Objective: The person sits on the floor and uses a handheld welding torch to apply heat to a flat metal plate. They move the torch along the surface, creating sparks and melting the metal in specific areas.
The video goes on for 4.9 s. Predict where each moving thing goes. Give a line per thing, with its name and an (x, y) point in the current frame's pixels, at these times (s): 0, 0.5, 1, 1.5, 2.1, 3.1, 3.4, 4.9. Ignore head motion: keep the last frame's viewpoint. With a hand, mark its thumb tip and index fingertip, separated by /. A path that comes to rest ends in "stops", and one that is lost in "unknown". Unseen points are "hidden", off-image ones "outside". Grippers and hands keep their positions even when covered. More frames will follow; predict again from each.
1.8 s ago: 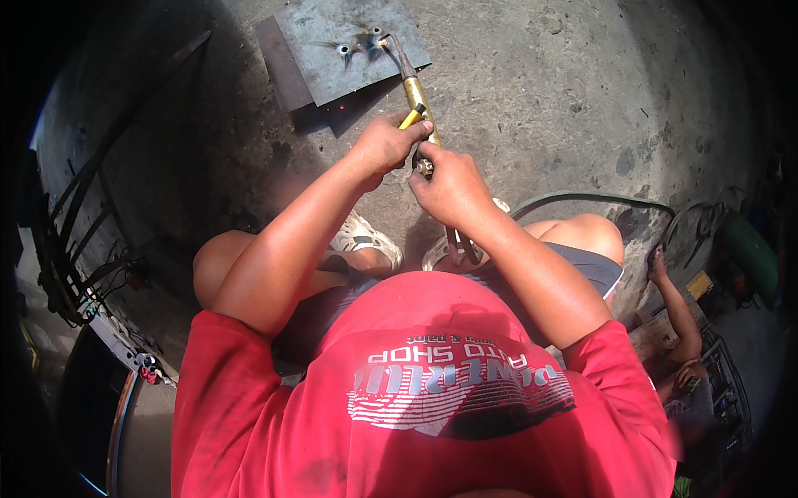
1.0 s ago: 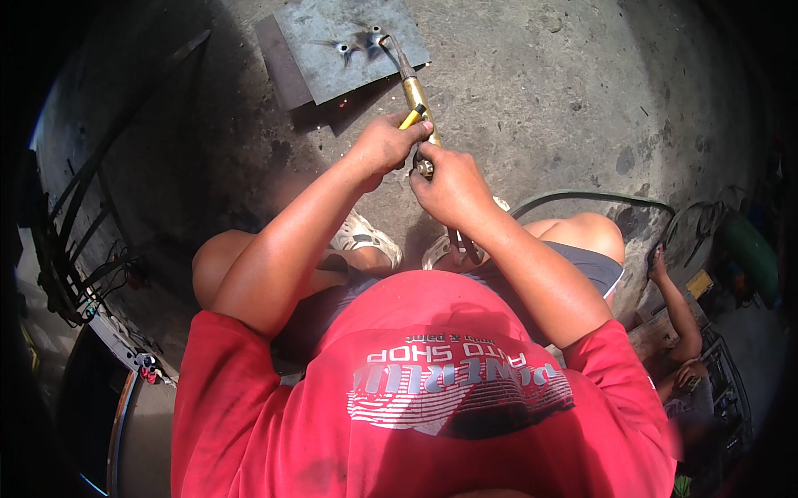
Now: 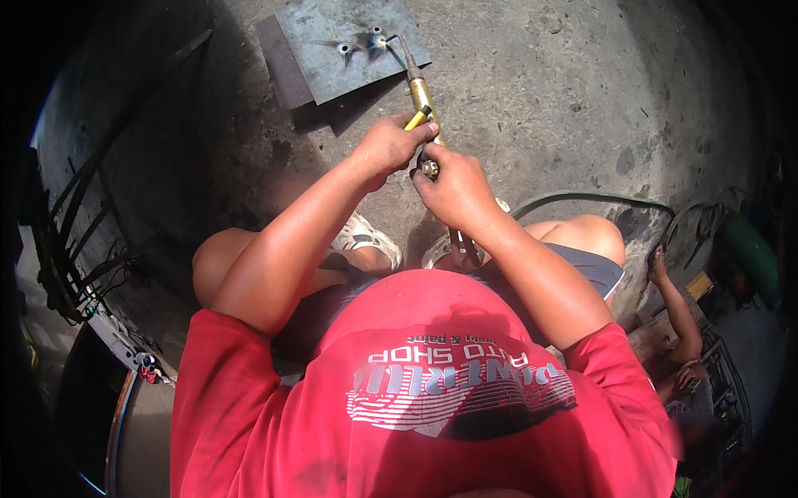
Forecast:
left hand: (438, 128)/(433, 137) (438, 128)/(432, 135) (439, 126)/(432, 134) (436, 129)/(431, 134) (434, 129)/(429, 136) (436, 123)/(430, 132) (434, 114)/(433, 118) (430, 112)/(429, 118)
right hand: (419, 174)/(426, 152) (420, 173)/(426, 151) (418, 176)/(426, 151) (417, 179)/(425, 154) (417, 179)/(423, 155) (416, 173)/(422, 151) (415, 165)/(421, 144) (414, 158)/(420, 136)

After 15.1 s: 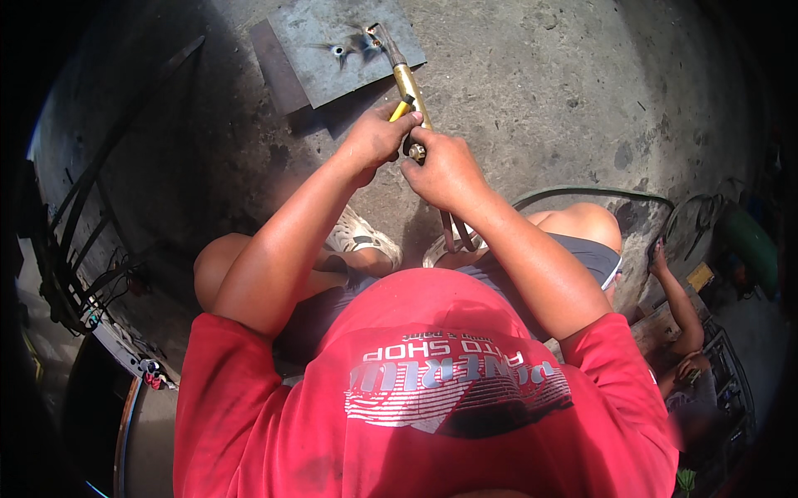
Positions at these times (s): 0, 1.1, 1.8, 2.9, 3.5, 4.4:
brass gas welding torch: (407, 85) (412, 73) (389, 99) stops
left hand: (421, 114)/(420, 119) (426, 105)/(426, 107) (423, 120)/(410, 135) stops
right hand: (407, 163)/(411, 143) (410, 158)/(414, 137) (407, 182)/(413, 168) stops

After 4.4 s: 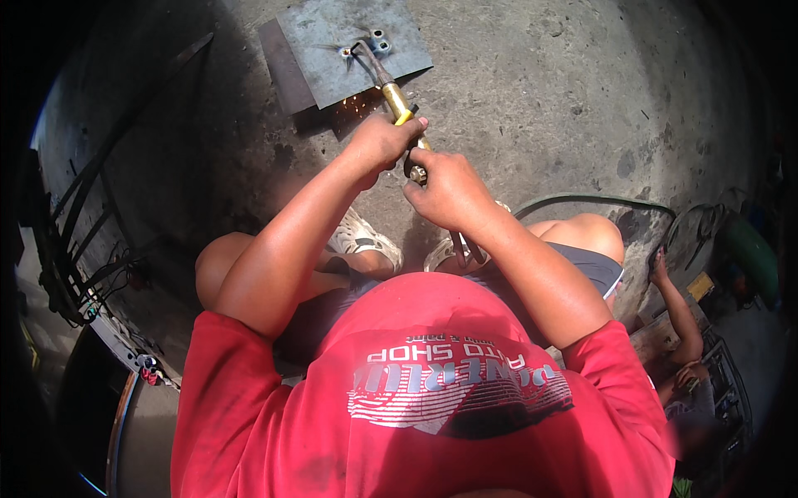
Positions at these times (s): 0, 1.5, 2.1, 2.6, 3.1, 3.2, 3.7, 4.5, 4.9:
yellow lighter: (404, 116) (403, 120) (405, 120) (405, 121) (405, 121) (405, 121) (402, 121) (404, 123) (390, 107)
left hand: (428, 121)/(415, 136) (425, 126)/(412, 142) (427, 126)/(414, 141) (427, 127)/(412, 141) (427, 126)/(413, 142) (427, 126)/(413, 142) (424, 125)/(409, 142) (424, 128)/(409, 143) (411, 104)/(400, 123)

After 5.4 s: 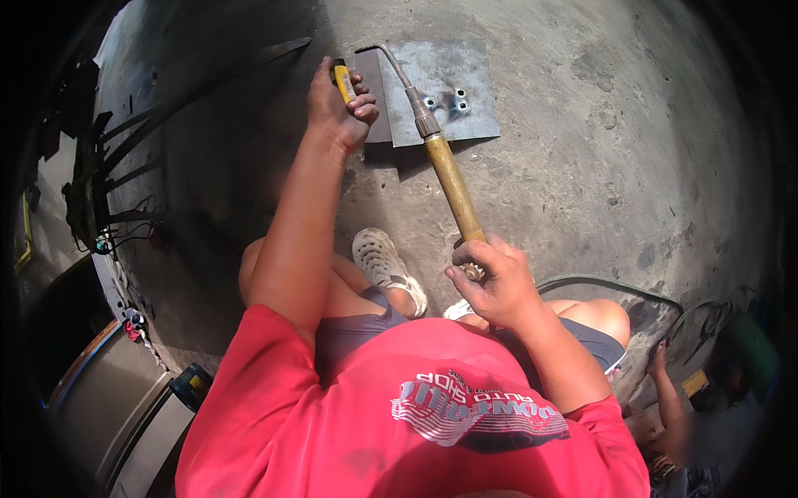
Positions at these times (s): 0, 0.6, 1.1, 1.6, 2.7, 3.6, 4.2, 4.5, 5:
brass gas welding torch: (446, 169) (495, 150) (473, 155) (470, 155) stops
yellow lighter: (344, 82) (416, 128) (472, 172) stops
left hand: (326, 59)/(354, 78) (459, 112)/(462, 139) (491, 186)/(475, 195) stops
right hand: (452, 273)/(459, 261) (473, 236)/(484, 231) (465, 232)/(478, 221) (463, 229)/(473, 221) stops

